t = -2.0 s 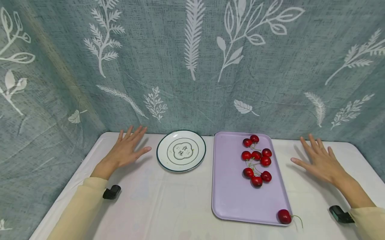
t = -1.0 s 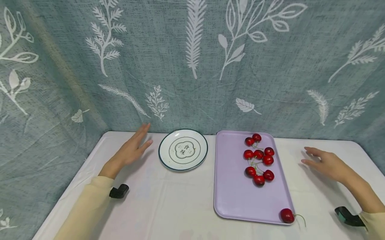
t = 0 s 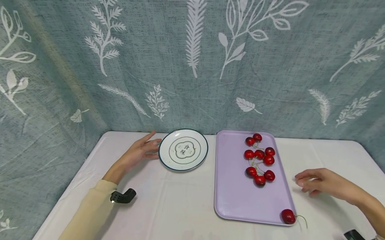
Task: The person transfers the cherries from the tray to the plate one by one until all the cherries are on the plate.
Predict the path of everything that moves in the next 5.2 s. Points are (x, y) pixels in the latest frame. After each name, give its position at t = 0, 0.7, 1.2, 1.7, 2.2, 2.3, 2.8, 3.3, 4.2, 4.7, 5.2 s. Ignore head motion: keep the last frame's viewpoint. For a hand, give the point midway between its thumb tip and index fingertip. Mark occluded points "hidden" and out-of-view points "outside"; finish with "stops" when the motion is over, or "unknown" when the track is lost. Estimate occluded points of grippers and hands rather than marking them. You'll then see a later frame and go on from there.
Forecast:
red cherry: (288, 216) (288, 216) (288, 216) (287, 220) (287, 218) (287, 216) (278, 202) (248, 178) (199, 159) (182, 140) (182, 140)
left hand: (150, 136) (153, 144) stops
right hand: (286, 179) (288, 209) (292, 214) (289, 226) (290, 222) (289, 220) (277, 206) (247, 182) (197, 165) (195, 163) (200, 161)

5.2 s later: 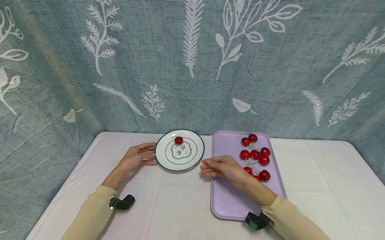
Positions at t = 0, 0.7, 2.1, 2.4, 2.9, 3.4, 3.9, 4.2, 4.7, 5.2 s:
red cherry: (265, 175) (265, 175) (266, 178) (266, 178) (269, 176) (259, 168) (249, 157) (241, 155) (222, 152) (206, 145)
right hand: (197, 161) (230, 149) (245, 166) (248, 165) (253, 163) (254, 157) (246, 149) (238, 146) (220, 142) (203, 136)

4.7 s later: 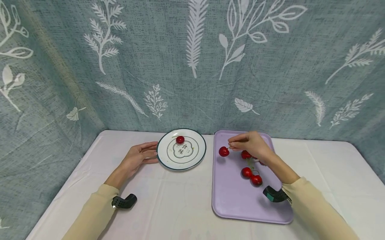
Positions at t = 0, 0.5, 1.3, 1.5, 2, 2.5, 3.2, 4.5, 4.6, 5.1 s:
red cherry: (224, 151) (207, 145) (191, 145) (191, 145) (189, 142) stops
right hand: (222, 142) (205, 135) (187, 136) (187, 135) (187, 133) (187, 133) (192, 130) (243, 131) (244, 135) (250, 159)

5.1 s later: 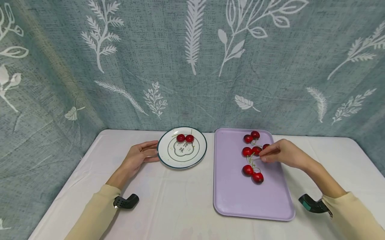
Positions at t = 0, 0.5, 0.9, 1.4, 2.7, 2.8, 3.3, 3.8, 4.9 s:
red cherry: (248, 171) (248, 171) (248, 171) (249, 164) (230, 146) (227, 145) (209, 145) (198, 143) (194, 144)
right hand: (251, 157) (252, 166) (248, 167) (248, 164) (231, 145) (227, 143) (209, 142) (199, 140) (194, 138)

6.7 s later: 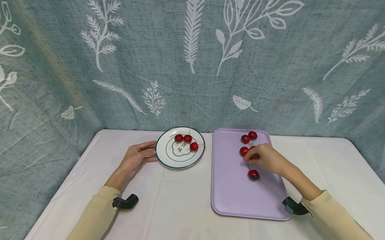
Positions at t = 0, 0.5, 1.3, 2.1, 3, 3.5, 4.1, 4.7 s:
red cherry: (253, 175) (253, 178) (252, 178) (249, 174) (239, 162) (216, 156) (204, 153) (195, 154)
right hand: (238, 161) (242, 169) (247, 175) (247, 175) (237, 164) (217, 156) (204, 150) (193, 147)

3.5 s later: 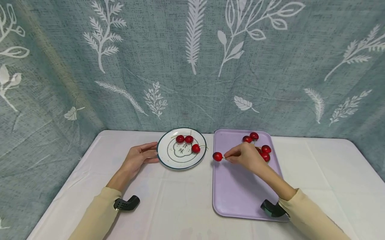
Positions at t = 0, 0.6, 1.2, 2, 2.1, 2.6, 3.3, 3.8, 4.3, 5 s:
red cherry: (217, 157) (205, 153) (196, 155) (193, 148) (194, 148) stops
right hand: (218, 157) (205, 151) (195, 148) (192, 142) (192, 142) (196, 140) (205, 136) (230, 128) (257, 138) (262, 154)

